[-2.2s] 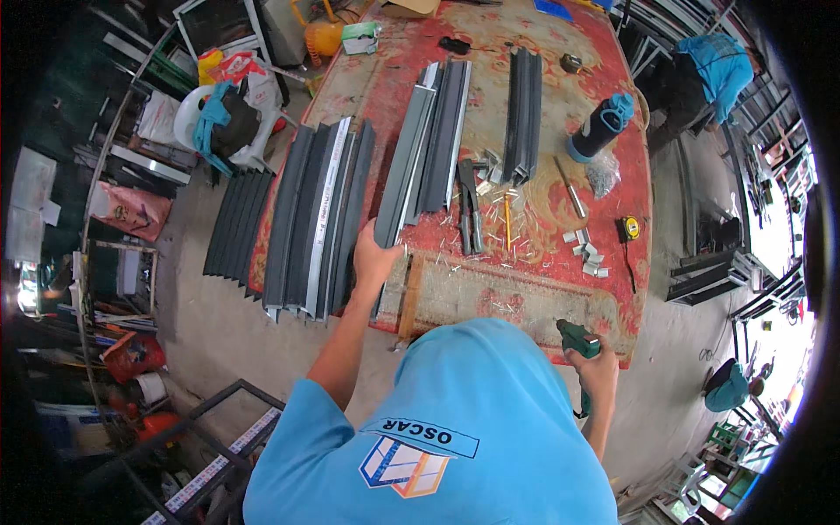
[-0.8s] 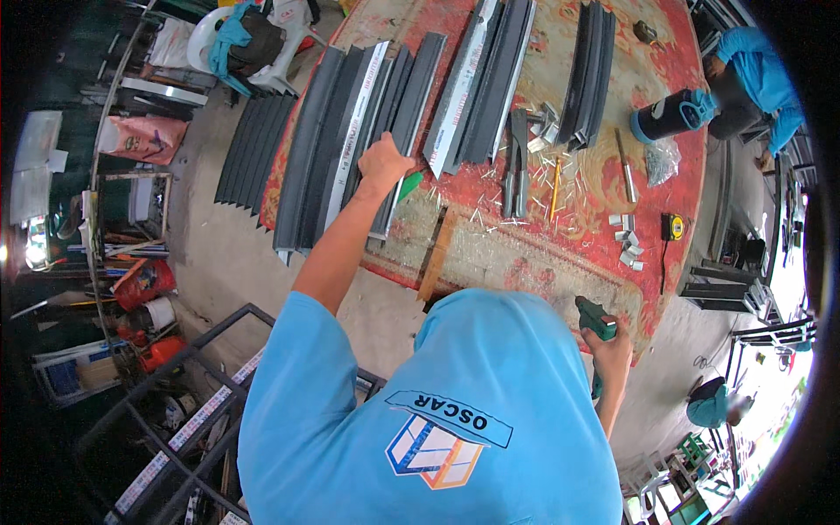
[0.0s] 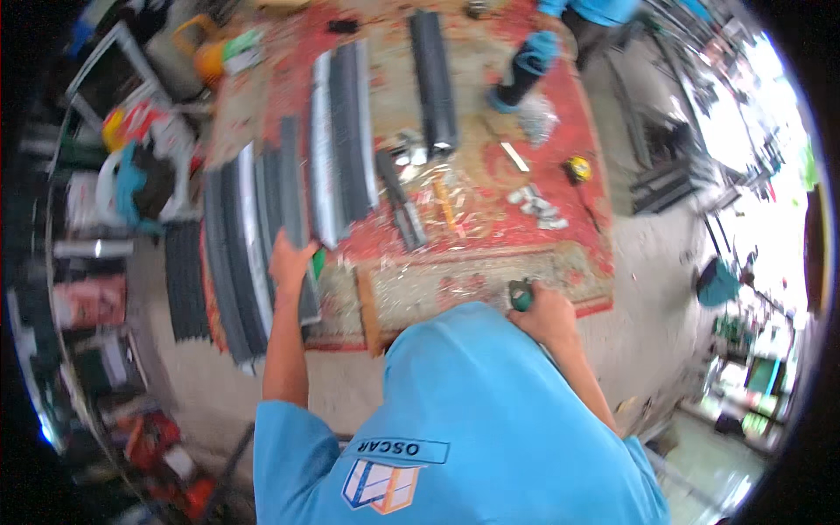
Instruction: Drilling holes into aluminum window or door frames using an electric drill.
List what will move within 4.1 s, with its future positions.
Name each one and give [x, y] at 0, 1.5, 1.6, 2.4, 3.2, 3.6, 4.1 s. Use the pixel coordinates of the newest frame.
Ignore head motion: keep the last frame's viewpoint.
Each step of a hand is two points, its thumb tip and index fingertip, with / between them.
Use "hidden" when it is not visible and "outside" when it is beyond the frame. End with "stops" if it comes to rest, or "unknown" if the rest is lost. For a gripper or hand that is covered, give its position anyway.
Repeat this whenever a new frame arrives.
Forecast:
green electric drill: [521, 295] [510, 313] [509, 312] [505, 311] [513, 299] [516, 309] [514, 314]
dark gray aluminum frame profile: [295, 217] [292, 210] [292, 211] [296, 210] [300, 213] [294, 187] [434, 83]
left hand: [318, 244]/[282, 229] [307, 230]/[281, 217] [308, 230]/[281, 216] [315, 229]/[285, 214] [324, 236]/[293, 224] [314, 215]/[300, 196] [439, 108]/[427, 100]
right hand: [511, 311]/[534, 289] [494, 318]/[508, 300] [493, 317]/[506, 299] [487, 315]/[503, 300] [501, 319]/[522, 290] [500, 330]/[528, 298] [495, 333]/[528, 306]

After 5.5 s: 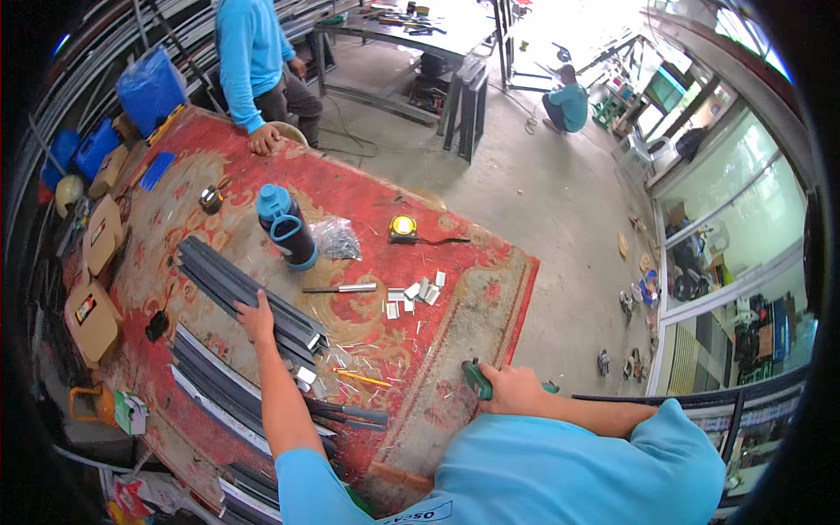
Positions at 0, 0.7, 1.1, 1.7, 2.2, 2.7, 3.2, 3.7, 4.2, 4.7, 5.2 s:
green electric drill: [479, 381] [475, 378] [480, 369] [476, 370] [481, 369] [480, 369] [478, 374] [478, 378] [477, 375] [512, 345] [685, 209]
dark gray aluminum frame profile: [223, 415] [223, 415] [223, 415] [250, 425] [211, 431] [232, 447] [225, 438] [234, 445] [237, 444] [234, 449] [221, 471]
left hand: [260, 288]/[233, 305] [317, 441]/[317, 433] [370, 468]/[367, 466] [304, 445]/[288, 448] [275, 446]/[251, 451] [283, 458]/[250, 467] [286, 455]/[252, 463] [279, 461]/[253, 466] [283, 463]/[258, 469] [270, 459]/[257, 468] [280, 483]/[271, 490]
right hand: [483, 406]/[486, 373] [479, 400]/[482, 371] [491, 391]/[479, 352] [486, 385]/[475, 358] [487, 385]/[482, 356] [489, 386]/[478, 354] [486, 392]/[481, 364] [479, 400]/[481, 371] [477, 398]/[478, 371] [508, 360]/[502, 337] [702, 229]/[679, 201]

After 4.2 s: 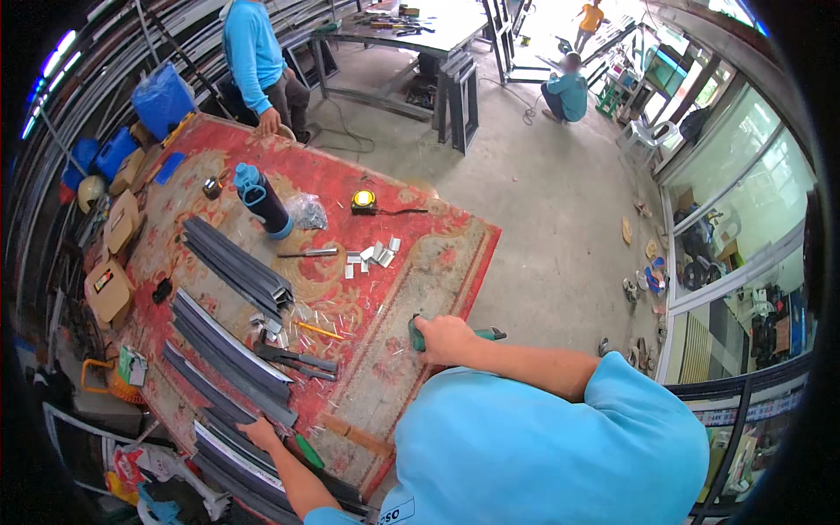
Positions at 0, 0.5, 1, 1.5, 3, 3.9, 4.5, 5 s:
green electric drill: [421, 333] [453, 303] [614, 141] [594, 136] [478, 308] [471, 302] [468, 298] [466, 295]
dark gray aluminum frame profile: [218, 396] [218, 405] [198, 416] [183, 418] [391, 316] [389, 345] [377, 354] [379, 355]
left hand: [256, 418]/[235, 423] [247, 415]/[237, 425] [246, 431]/[242, 443] [253, 455]/[250, 460] [379, 397]/[347, 384] [401, 366]/[375, 352] [379, 378]/[356, 362] [398, 364]/[370, 350]
right hand: [422, 356]/[424, 329] [446, 316]/[447, 296] [637, 158]/[609, 136] [617, 144]/[587, 128] [477, 323]/[476, 300] [473, 316]/[472, 290] stops

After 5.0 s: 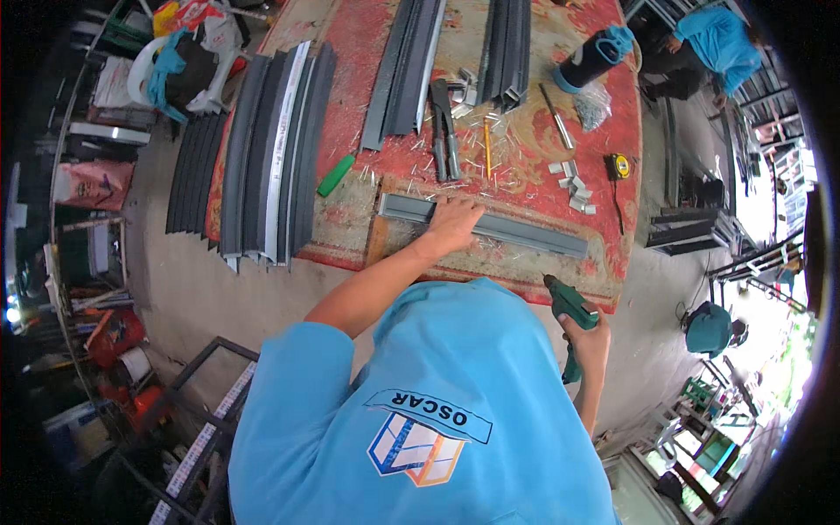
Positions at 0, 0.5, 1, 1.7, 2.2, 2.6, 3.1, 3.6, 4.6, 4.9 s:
green electric drill: [572, 306] [461, 227] [429, 220] [422, 212] [429, 210] [428, 211] [402, 213] [399, 210] [418, 203] [417, 196]
dark gray aluminum frame profile: [484, 224] [479, 222] [477, 224] [417, 209] [421, 208] [424, 209] [418, 207] stops
left hand: [472, 244]/[480, 211] [484, 226]/[475, 218] [470, 216]/[477, 216] [480, 219]/[484, 216] [463, 203]/[479, 204] [460, 206]/[475, 203] [478, 207]/[485, 193] unknown
right hand: [560, 319]/[579, 306] [461, 254]/[477, 210] [431, 244]/[441, 201] [426, 234]/[435, 196] [437, 231]/[442, 191] [435, 233]/[440, 192] [406, 237]/[415, 196] [402, 236]/[409, 189] [428, 228]/[429, 183] [426, 220]/[433, 174]

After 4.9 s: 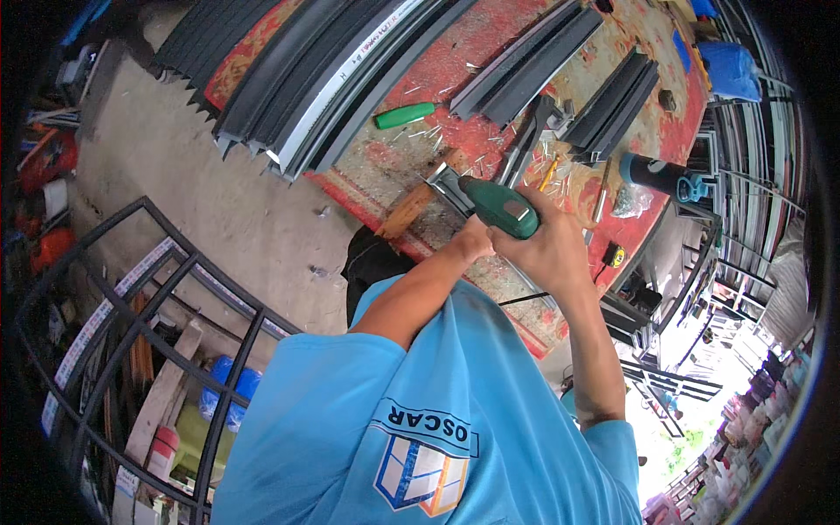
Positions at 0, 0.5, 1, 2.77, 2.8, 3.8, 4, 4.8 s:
green electric drill: [499, 206] [498, 205] [497, 205] [534, 225] [549, 238] [577, 334] stops
dark gray aluminum frame profile: [454, 190] [454, 190] [454, 191] [493, 236] stops
left hand: [510, 210]/[525, 198] [514, 216]/[523, 199] [506, 209]/[522, 195] [497, 243]/[512, 215] [499, 243]/[514, 214] [468, 240]/[478, 209] stops

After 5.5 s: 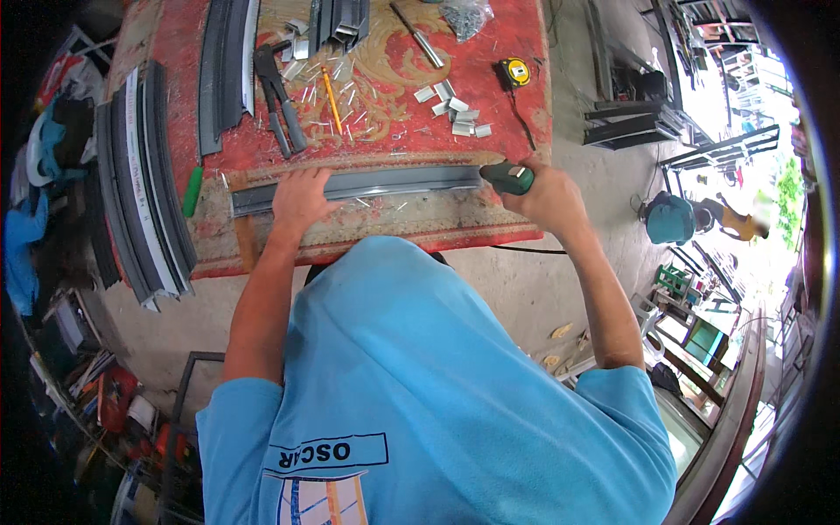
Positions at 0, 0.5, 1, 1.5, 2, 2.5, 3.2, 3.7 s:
green electric drill: [508, 177] [536, 180] [533, 197] [524, 208] [521, 206] [522, 204] [517, 193] [515, 191]
right hand: [504, 198]/[521, 178] [535, 181]/[534, 177] [531, 212]/[543, 190] [522, 226]/[535, 203] [521, 223]/[531, 200] [521, 223]/[531, 201] [519, 211]/[533, 189] [519, 212]/[527, 181]

